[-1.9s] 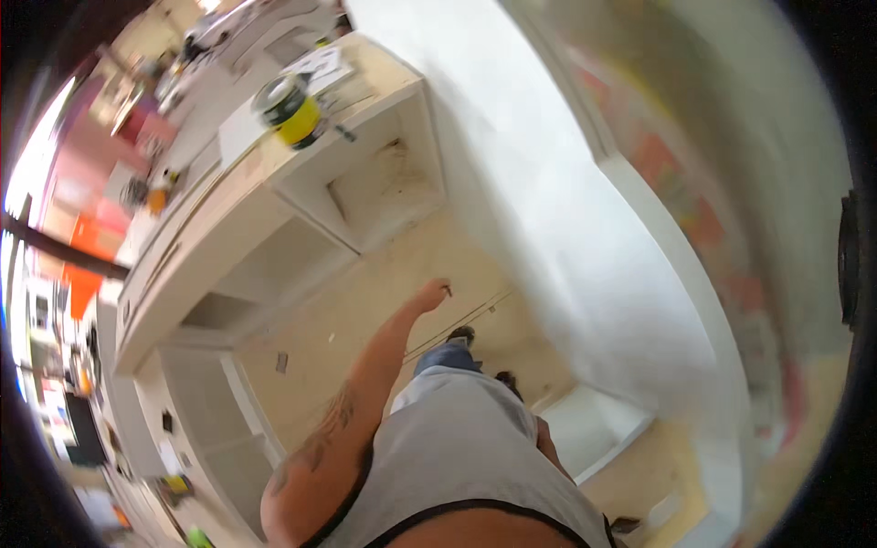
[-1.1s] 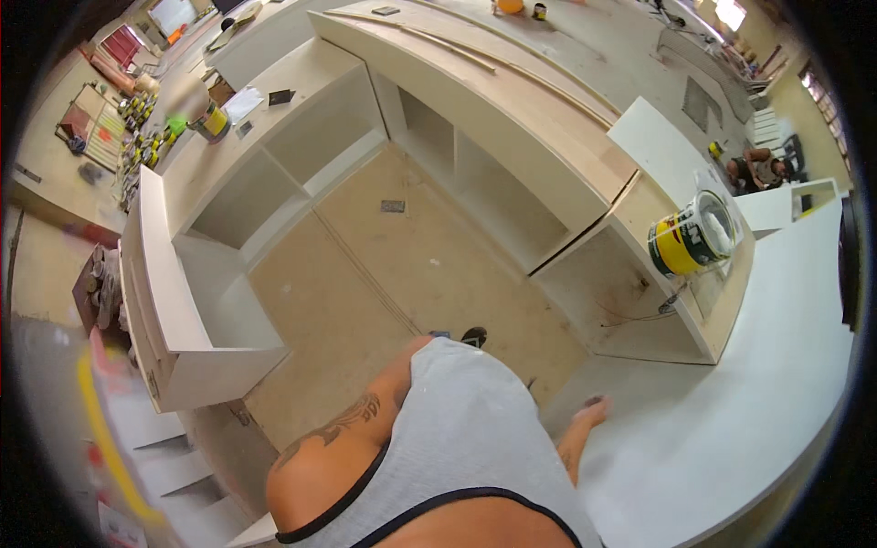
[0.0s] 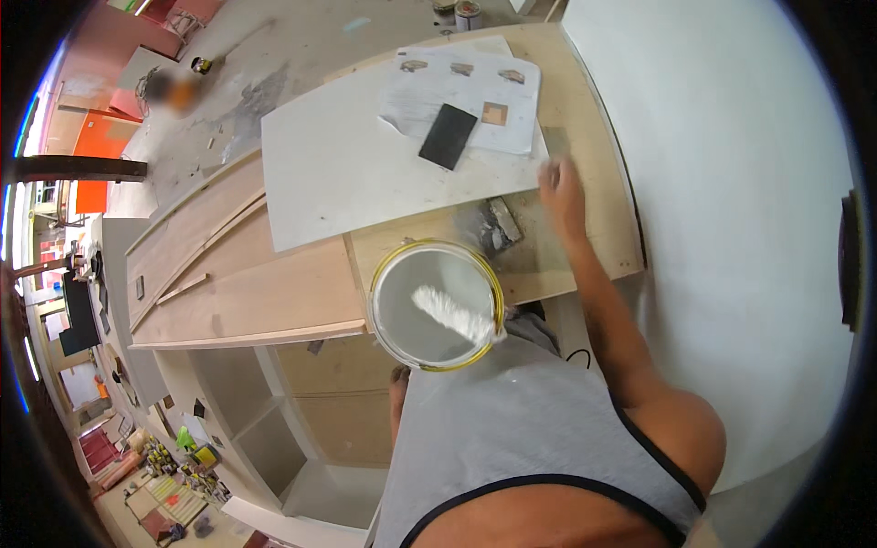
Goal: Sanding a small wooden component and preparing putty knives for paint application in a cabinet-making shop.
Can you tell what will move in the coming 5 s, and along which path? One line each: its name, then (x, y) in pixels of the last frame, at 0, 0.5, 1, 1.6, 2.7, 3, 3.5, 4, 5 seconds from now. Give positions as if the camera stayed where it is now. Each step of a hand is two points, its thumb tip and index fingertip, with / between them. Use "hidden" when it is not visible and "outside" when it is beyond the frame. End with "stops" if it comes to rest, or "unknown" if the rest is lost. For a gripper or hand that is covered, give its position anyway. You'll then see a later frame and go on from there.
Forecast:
yellow and black can of white paint: (436, 306) (436, 306) (436, 306) (436, 306) (436, 306) (443, 302) (382, 322) (180, 390) (172, 386)
small paint roller with black handle: (455, 315) (455, 315) (455, 315) (455, 315) (455, 315) (398, 276) (322, 317) (172, 431) (160, 412)
paint-smeared metal putty blade: (496, 226) (514, 208) (627, 277) (366, 376) (349, 411) (365, 406) (355, 381) (295, 438) (252, 451)
left hand: (401, 364)/(405, 360) (406, 344)/(410, 339) (458, 388)/(466, 373) (346, 407)/(355, 399) (316, 413)/(326, 411) (332, 405)/(343, 402) (322, 380)/(337, 379) (284, 448)/(285, 442) (251, 462)/(255, 460)
right hand: (539, 173)/(544, 164) (502, 220)/(519, 209) (641, 245)/(630, 250) (520, 323)/(531, 303) (581, 297)/(577, 257) (505, 287)/(502, 271) (451, 310)/(452, 284) (174, 380)/(181, 372) (192, 396)/(198, 394)

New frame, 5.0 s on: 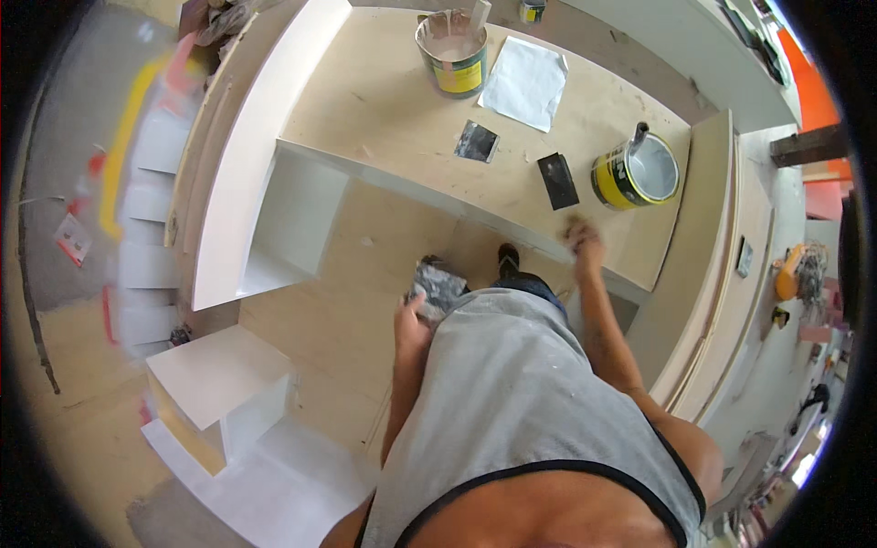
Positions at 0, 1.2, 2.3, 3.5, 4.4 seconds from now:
paint-smeared metal putty blade: (438, 289) (471, 192) stops
dark metal putty blade: (477, 141) (487, 237) (469, 195) (477, 191) (481, 185)
left hand: (421, 296)/(421, 288) (455, 194)/(460, 184) (449, 220)/(462, 201) (449, 214)/(463, 197) (440, 212)/(457, 196)
right hand: (591, 219)/(583, 223) (497, 238)/(509, 239) (471, 201)/(476, 198) (476, 201)/(481, 198) (472, 193)/(479, 194)

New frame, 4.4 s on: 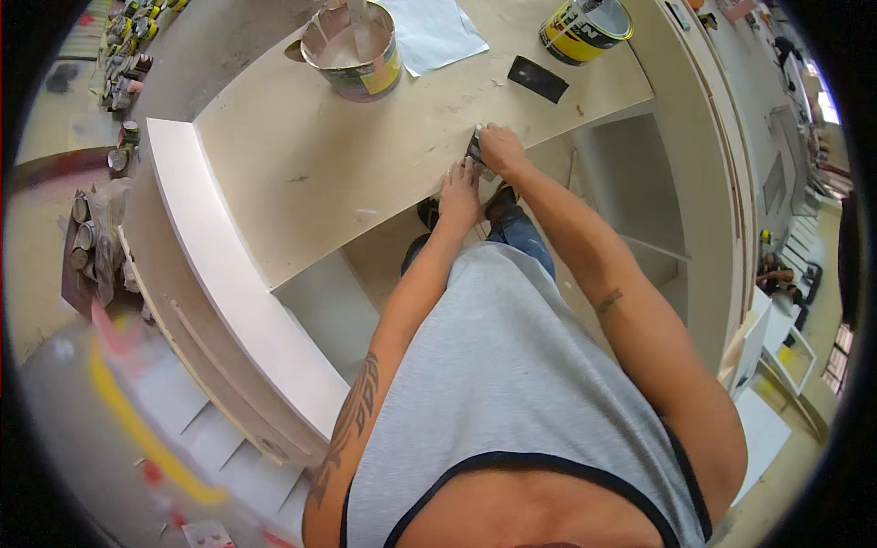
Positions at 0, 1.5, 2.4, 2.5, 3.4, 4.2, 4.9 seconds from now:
paint-smeared metal putty blade: (474, 148) (474, 147) (476, 148) (475, 141) (474, 151) (489, 139) (486, 134)
dark metal putty blade: (481, 138) (476, 131) (478, 129) (475, 124) (494, 141) (508, 138) (502, 134)
left hand: (472, 192)/(470, 166) (499, 165)/(479, 148) (494, 165)/(475, 148) (497, 165)/(482, 157) (483, 183)/(469, 162) (486, 179)/(487, 153) (497, 171)/(494, 151)
right hand: (481, 151)/(484, 146) (483, 135)/(487, 133) (475, 135)/(477, 127) (476, 133)/(483, 126) (489, 137)/(491, 132) (511, 143)/(513, 143) (509, 144)/(509, 144)

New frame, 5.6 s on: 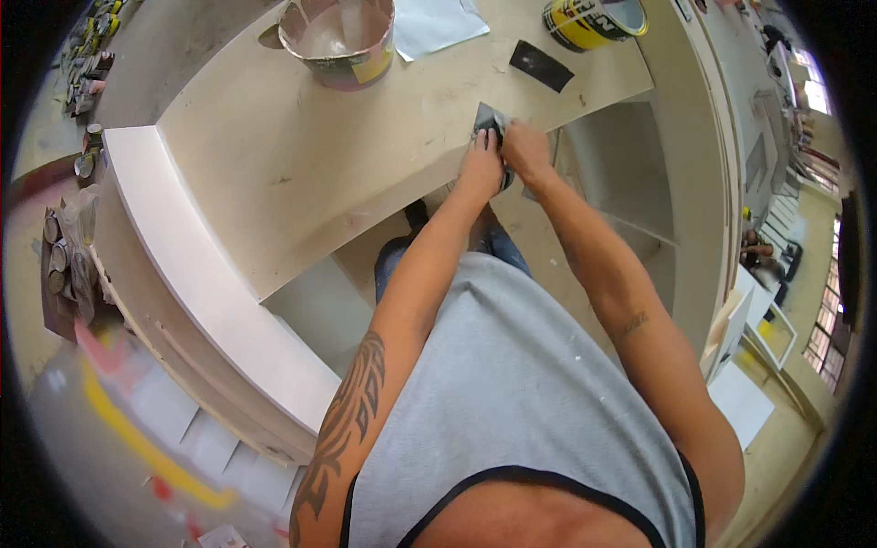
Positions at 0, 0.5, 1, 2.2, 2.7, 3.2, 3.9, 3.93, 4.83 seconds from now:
paint-smeared metal putty blade: (488, 122) (498, 124) (493, 122) (488, 120) (490, 123) (514, 128) (477, 140) (476, 140) (490, 143)
dark metal putty blade: (502, 127) (519, 127) (509, 119) (496, 112) (502, 125) (598, 173) (500, 137) (498, 137) (510, 134)
left hand: (499, 161)/(497, 139) (495, 180)/(502, 153) (495, 174)/(503, 148) (493, 173)/(498, 147) (489, 164)/(494, 142) (512, 146)/(511, 120) (485, 163)/(485, 139) stops
right hand: (512, 135)/(512, 133) (521, 132)/(523, 135) (516, 129)/(515, 127) (504, 127)/(504, 123) (514, 129)/(515, 127) (600, 179)/(598, 179) (504, 159)/(505, 157) (505, 159)/(505, 158) (518, 144)/(519, 141)

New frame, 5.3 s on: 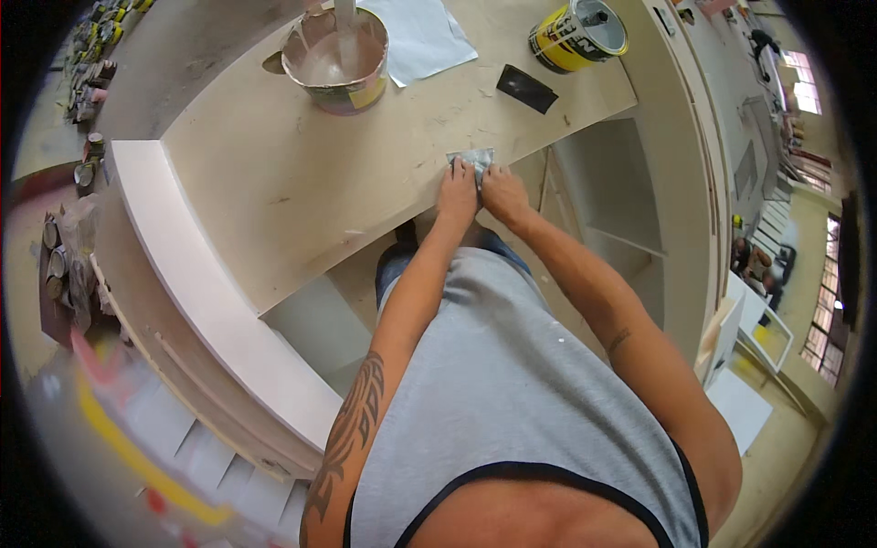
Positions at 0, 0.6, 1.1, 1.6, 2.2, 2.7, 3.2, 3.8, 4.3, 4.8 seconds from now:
dark metal putty blade: (484, 169) (492, 157) (534, 178) (495, 148) (498, 158) (496, 168) (478, 167) (474, 158) (468, 162) (474, 150)
left hand: (471, 185)/(469, 163) (487, 180)/(480, 159) (482, 157)/(481, 155) (489, 172)/(498, 184) (480, 174)/(487, 183) (473, 168)/(481, 180) (461, 169)/(470, 177) (461, 180)/(469, 186) (470, 184)/(475, 186) (460, 175)/(475, 181)
right hand: (486, 179)/(488, 172) (496, 162)/(502, 157) (535, 179)/(534, 178) (502, 165)/(503, 158) (505, 169)/(507, 160) (503, 177)/(506, 172) (480, 179)/(483, 174) (476, 178)/(478, 170) (476, 176)/(477, 171) (477, 167)/(478, 157)

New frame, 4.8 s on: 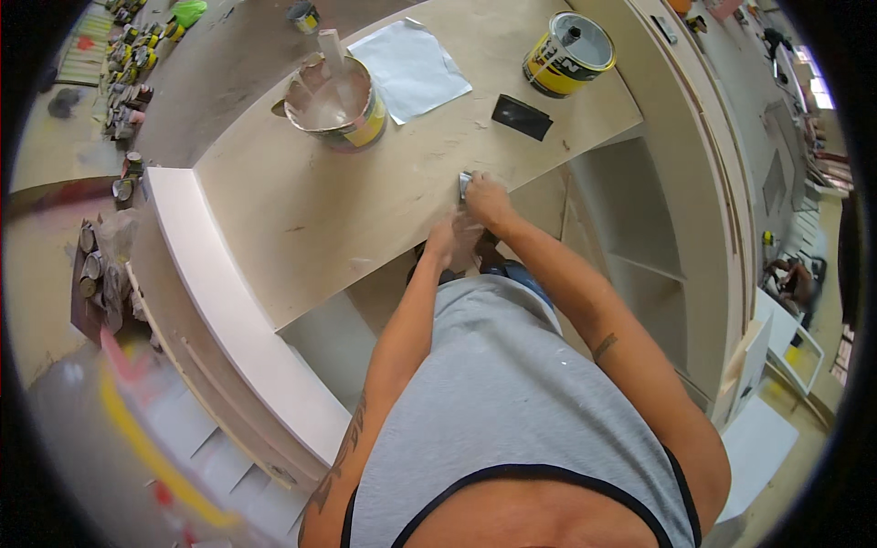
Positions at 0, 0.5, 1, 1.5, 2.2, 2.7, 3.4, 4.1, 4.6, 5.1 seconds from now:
paint-smeared metal putty blade: (465, 189) (406, 219) (462, 206) (464, 191) stops
dark metal putty blade: (470, 182) (469, 195) (490, 207) (474, 197) (469, 183) (468, 178) (484, 177) (491, 206) (481, 180) (480, 203)
left hand: (456, 208)/(473, 213) (399, 220)/(398, 214) (448, 213)/(443, 202) (468, 236)/(464, 210) (470, 232)/(465, 210) (468, 239)/(465, 209) (462, 235)/(468, 207) (466, 208)/(466, 191) stops
right hand: (473, 198)/(475, 189) (478, 214)/(478, 185) (506, 198)/(506, 195) (483, 212)/(484, 207) (479, 192)/(482, 193) (477, 189)/(480, 187) (491, 194)/(494, 192) (489, 201)/(489, 213) (480, 186)/(483, 191) (482, 203)/(487, 207)

